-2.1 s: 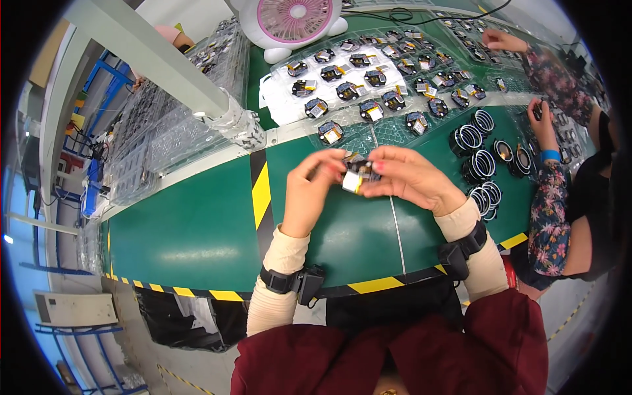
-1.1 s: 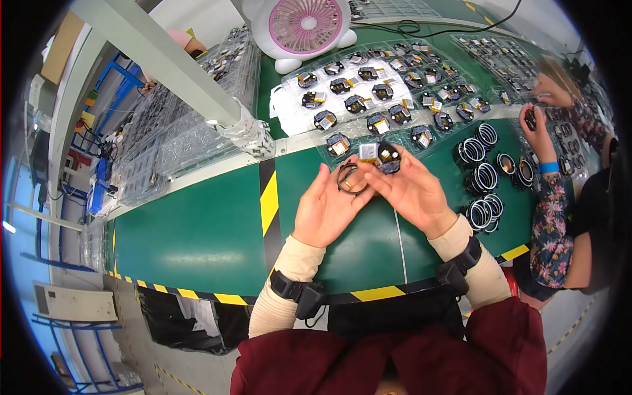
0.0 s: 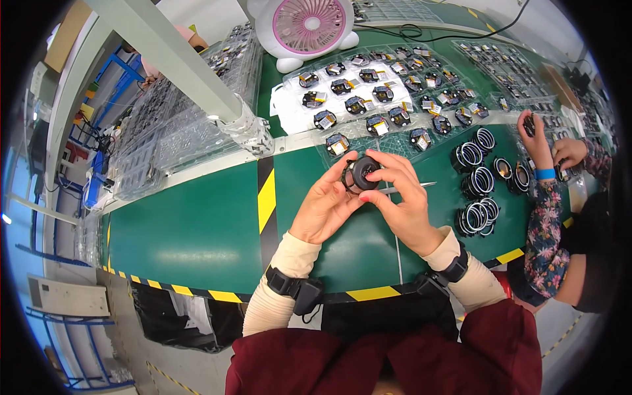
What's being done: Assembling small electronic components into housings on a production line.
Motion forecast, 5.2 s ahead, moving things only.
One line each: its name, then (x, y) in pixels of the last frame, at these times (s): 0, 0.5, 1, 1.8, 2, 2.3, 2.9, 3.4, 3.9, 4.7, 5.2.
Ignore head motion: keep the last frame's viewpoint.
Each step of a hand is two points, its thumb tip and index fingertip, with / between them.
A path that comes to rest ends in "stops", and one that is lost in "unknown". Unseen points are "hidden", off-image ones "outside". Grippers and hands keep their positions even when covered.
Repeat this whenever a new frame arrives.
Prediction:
round watch module with silver battery: (366, 173) (362, 180) (365, 185) (364, 187) (363, 187) (353, 180) (353, 176) (358, 185) (365, 191) (348, 185) (362, 181)
black housing ring: (357, 177) (358, 181) (362, 185) (362, 187) (362, 187) (352, 181) (353, 176) (358, 185) (365, 191) (348, 185) (362, 181)
right hand: (366, 197)/(372, 178) (364, 202)/(370, 186) (364, 207)/(368, 190) (364, 209)/(368, 193) (364, 209)/(368, 192) (358, 210)/(360, 177) (372, 184)/(372, 164) (372, 184)/(366, 171) (371, 189)/(365, 178) (362, 186)/(354, 171) (364, 189)/(367, 173)

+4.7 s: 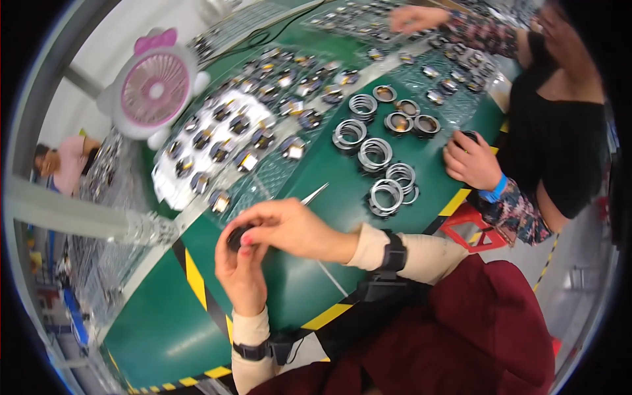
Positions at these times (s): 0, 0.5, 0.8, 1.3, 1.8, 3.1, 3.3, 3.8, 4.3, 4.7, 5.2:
round watch module with silver battery: (240, 238) (250, 228) (244, 236) (248, 228) (245, 223) (251, 228) (253, 228) (251, 228) (238, 227) (237, 227) (250, 232)
black housing ring: (240, 238) (250, 228) (244, 237) (248, 228) (245, 223) (251, 228) (253, 228) (251, 228) (238, 227) (237, 227) (250, 232)
metal tweezers: (309, 197) (309, 197) (309, 197) (309, 197) (309, 197) (309, 197) (309, 197) (309, 197) (276, 212) (305, 214) (261, 249)
left hand: (246, 243)/(234, 220) (240, 238)/(234, 212) (232, 234)/(230, 207) (241, 234)/(239, 214) (234, 234)/(245, 218) (247, 230)/(240, 211) (248, 233)/(240, 212) (247, 233)/(239, 213) (233, 233)/(221, 213) (236, 230)/(227, 212) (250, 231)/(242, 212)
right hand: (250, 234)/(237, 223) (253, 236)/(247, 220) (258, 248)/(245, 231) (260, 232)/(249, 217) (261, 225)/(252, 207) (261, 224)/(247, 208) (261, 226)/(247, 212) (260, 228)/(249, 214) (306, 220)/(295, 205) (327, 214)/(318, 197) (275, 237)/(268, 231)

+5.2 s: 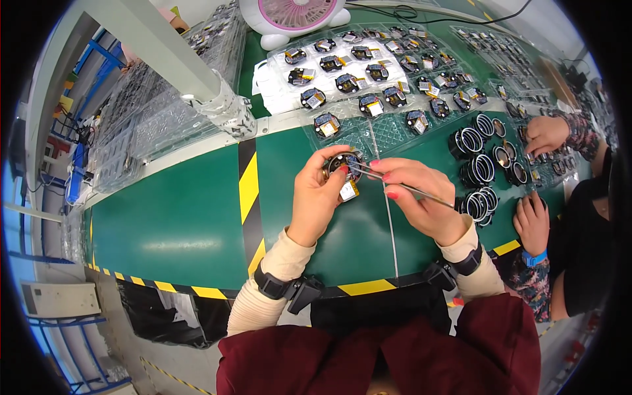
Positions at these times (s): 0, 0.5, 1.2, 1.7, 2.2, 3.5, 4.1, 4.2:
round watch module with silver battery: (344, 169) (349, 173) (356, 178) (358, 183) (391, 122) (390, 130) stops
black housing ring: (344, 169) (349, 173) (356, 178) (358, 183) (391, 122) (390, 130) stops
metal tweezers: (403, 186) (402, 182) (397, 171) (390, 176) (421, 123) hidden hidden hidden
black housing ring: hidden hidden hidden hidden hidden (480, 207) (286, 157) (284, 155)
thin white ring liner: hidden hidden hidden hidden hidden (480, 206) (286, 157) (284, 155)
left hand: (346, 168)/(347, 147) (349, 174)/(354, 152) (354, 181)/(352, 151) (360, 184)/(356, 155) (333, 151)/(326, 129) (420, 226)/(422, 216) (265, 143)/(296, 133) (254, 139)/(286, 127)
right hand: (390, 185)/(391, 175) (386, 186)/(386, 175) (383, 172)/(375, 156) (373, 182)/(369, 167) (404, 122)/(408, 109) (474, 224)/(482, 215) (373, 158)/(368, 142) (370, 152)/(364, 137)

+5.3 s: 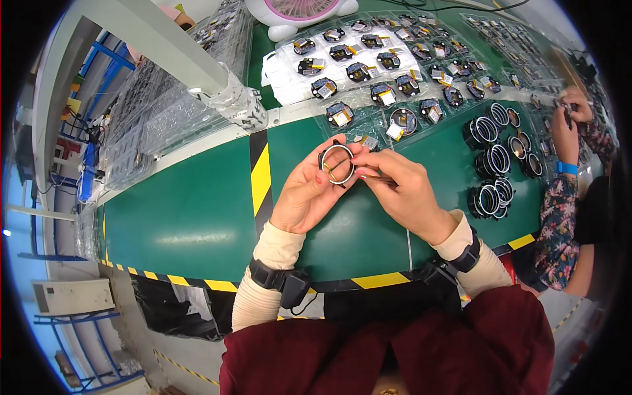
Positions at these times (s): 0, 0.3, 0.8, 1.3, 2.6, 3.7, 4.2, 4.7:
metal tweezers: (377, 178) (374, 193) (368, 164) (381, 206) (380, 211) stops
black housing ring: (337, 164) (344, 169) (333, 163) (319, 155) (323, 158) stops
thin white ring liner: (338, 164) (346, 169) (333, 163) (320, 155) (323, 158) stops
left hand: (322, 172)/(342, 134) (332, 182)/(349, 138) (323, 183)/(326, 131) (295, 167)/(318, 125) (294, 165)/(329, 130) stops
right hand: (366, 173)/(356, 159) (359, 188)/(345, 176) (384, 162)/(368, 163) (363, 214)/(360, 194) (364, 212)/(360, 199) (364, 210)/(361, 199) (361, 214)/(358, 203) unknown

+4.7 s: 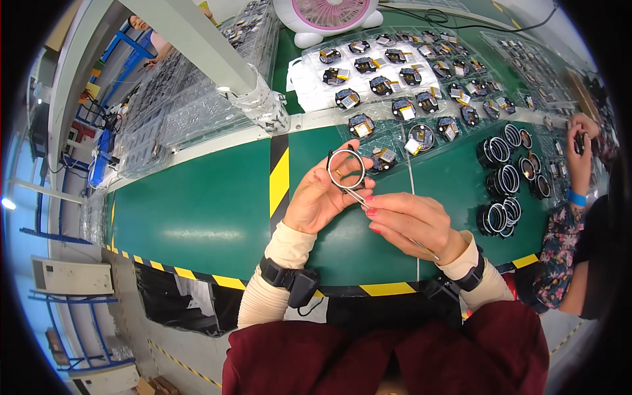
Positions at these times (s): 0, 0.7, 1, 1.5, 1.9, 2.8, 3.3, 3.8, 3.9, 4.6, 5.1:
metal tweezers: (392, 223) (393, 222) (419, 202) (399, 191) (387, 147) (404, 168) (403, 179) (398, 174) (396, 174) (405, 181) (407, 180)
black housing ring: (346, 169) (341, 168) (347, 172) (295, 146) (319, 160) hidden hidden hidden hidden hidden hidden
thin white ring liner: (346, 169) (341, 167) (351, 163) (364, 222) (360, 232) stops
round watch module with silver battery: (383, 158) (383, 158) (383, 158) (383, 158) (380, 156) (367, 158) (370, 157) (360, 164) stops
left hand: (315, 167)/(354, 142) (310, 166)/(349, 141) (317, 165)/(355, 143) (276, 138)/(296, 133) (308, 148)/(322, 144) (356, 174)/(365, 172) (360, 176)/(365, 171) (355, 172)/(359, 172) (354, 171)/(357, 171) stops

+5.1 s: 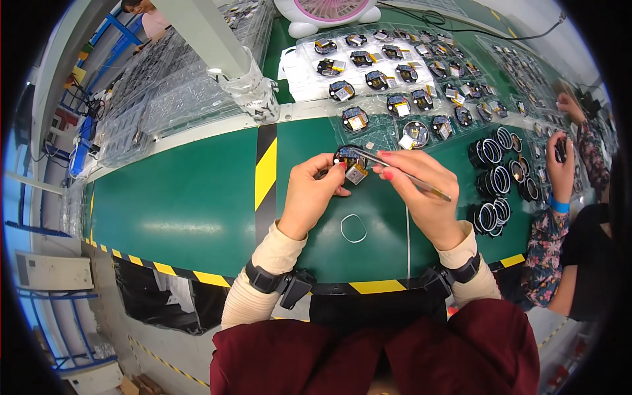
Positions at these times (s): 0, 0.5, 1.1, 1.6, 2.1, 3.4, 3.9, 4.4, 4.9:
metal tweezers: (403, 175) (404, 171) (393, 167) (374, 189) hidden (398, 162) (416, 161) (404, 184) (442, 159)
black housing ring: hidden hidden (332, 193) (335, 197) (334, 196) (320, 167) (349, 164) (361, 171) (325, 133)
round watch module with silver battery: (351, 161) (351, 165) (351, 157) (353, 162) (356, 164) (376, 154) (384, 150) (379, 157) (423, 135)
left hand: (342, 165)/(348, 167) (343, 169)/(348, 168) (342, 165)/(349, 168) (343, 165)/(352, 169) (347, 169)/(355, 174) (303, 151)/(323, 134) (334, 161)/(352, 147) (357, 182)/(363, 146) (334, 136)/(339, 111)
right hand: (390, 173)/(385, 156) (393, 168)/(386, 152) (395, 158)/(386, 143) (370, 178)/(368, 158) (378, 166)/(377, 159) (384, 161)/(370, 140) (388, 167)/(389, 136) (380, 174)/(396, 143) (435, 143)/(434, 125)

